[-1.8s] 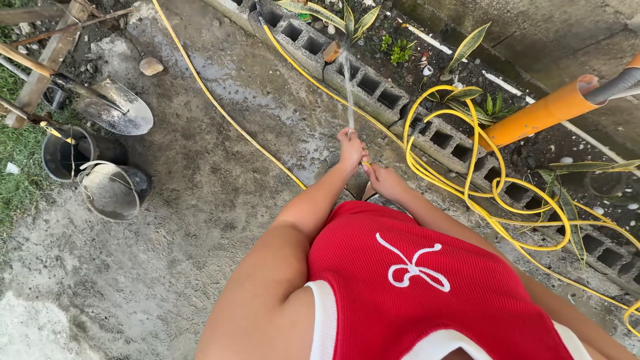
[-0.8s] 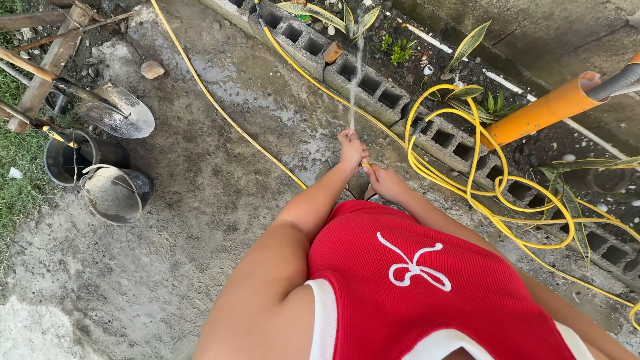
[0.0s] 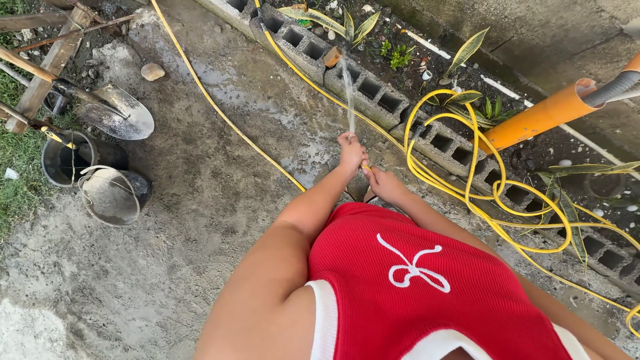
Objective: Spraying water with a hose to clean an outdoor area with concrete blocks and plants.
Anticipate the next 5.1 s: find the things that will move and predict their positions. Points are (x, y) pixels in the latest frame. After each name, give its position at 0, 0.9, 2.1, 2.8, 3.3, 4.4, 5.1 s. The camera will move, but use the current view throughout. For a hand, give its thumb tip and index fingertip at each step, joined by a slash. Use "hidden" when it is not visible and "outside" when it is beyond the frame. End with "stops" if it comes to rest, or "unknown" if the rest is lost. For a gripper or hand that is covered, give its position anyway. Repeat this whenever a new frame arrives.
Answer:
yellow garden hose: (365, 167) (365, 168) (364, 168) (366, 170) (367, 168) (371, 169) (376, 174)
right hand: (364, 171)/(370, 178) (364, 172)/(371, 178) (363, 173)/(370, 179) (365, 174)/(371, 179) (366, 173)/(372, 179) (369, 172)/(376, 178) (377, 176)/(382, 184)

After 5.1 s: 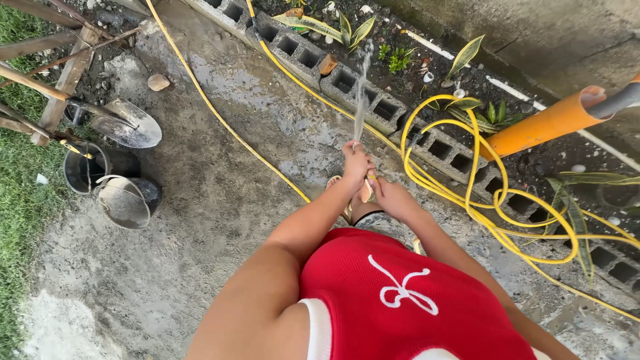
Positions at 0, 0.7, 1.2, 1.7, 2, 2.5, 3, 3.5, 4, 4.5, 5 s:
yellow garden hose: (372, 178) (366, 176) (356, 165) (324, 154) (323, 157) (323, 159) (320, 158) (319, 156) (314, 158) (307, 152) (304, 151)
left hand: (360, 144)/(358, 145) (350, 145)/(348, 147) (340, 132)/(337, 135) (305, 118)/(309, 121) (311, 121)/(314, 125) (314, 127)/(316, 131) (311, 125)/(312, 130) (309, 120)/(310, 125) (302, 119)/(304, 123) (297, 116)/(299, 119) (297, 115)/(298, 120)
right hand: (372, 182)/(378, 188) (367, 182)/(373, 187) (356, 171)/(362, 172) (322, 160)/(332, 163) (321, 162)/(330, 168) (319, 163)/(327, 167) (315, 162)/(323, 168) (315, 163)/(323, 169) (310, 164)/(318, 169) (302, 157)/(310, 166) (298, 156)/(308, 165)

